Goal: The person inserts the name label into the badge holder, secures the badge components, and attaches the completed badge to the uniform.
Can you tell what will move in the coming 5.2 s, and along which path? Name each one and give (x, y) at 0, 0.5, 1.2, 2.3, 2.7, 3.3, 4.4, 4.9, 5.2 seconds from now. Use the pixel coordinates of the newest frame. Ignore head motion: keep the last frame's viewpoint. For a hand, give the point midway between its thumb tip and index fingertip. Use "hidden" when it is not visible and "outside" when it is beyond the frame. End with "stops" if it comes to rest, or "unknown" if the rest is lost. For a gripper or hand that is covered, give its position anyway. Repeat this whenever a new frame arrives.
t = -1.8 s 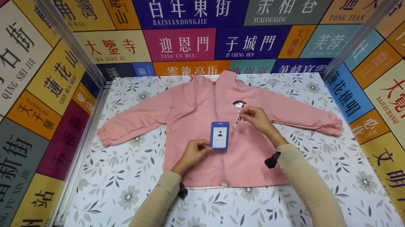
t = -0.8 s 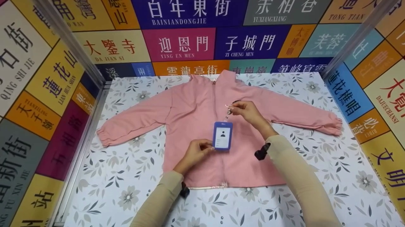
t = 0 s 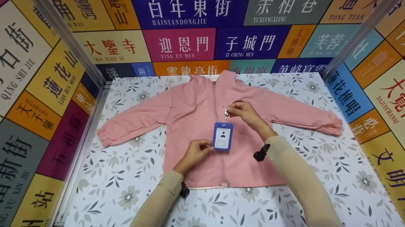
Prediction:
metal badge clip with clear strap: (227, 113) (226, 114) (225, 114) (221, 112) (221, 112) (220, 112) (219, 114) stops
left hand: (218, 144) (218, 144) (218, 141) (224, 120) (225, 119) (224, 117) stops
right hand: (231, 107) (229, 108) (228, 108) (225, 106) (225, 106) (225, 105) (224, 107) (223, 107) (220, 105)

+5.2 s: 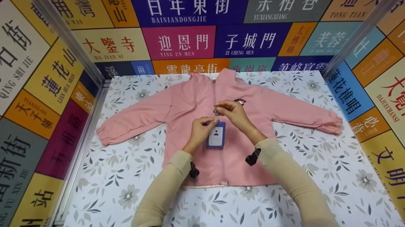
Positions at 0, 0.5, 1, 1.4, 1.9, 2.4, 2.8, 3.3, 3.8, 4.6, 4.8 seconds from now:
blue badge holder with ID card: (216, 134) (212, 133) (207, 135) (203, 135) (199, 137) (198, 139) (198, 138) (197, 138) stops
metal badge clip with clear strap: (216, 112) (210, 112) (205, 114) (201, 116) (198, 117) (195, 119) (193, 119) (192, 119) (190, 119) stops
left hand: (221, 117) (216, 116) (201, 112) (194, 109) (190, 107) (189, 108) (189, 107) (190, 110) stops
right hand: (220, 104) (213, 106) (209, 106) (204, 109) (202, 110) (201, 112) (199, 112) stops

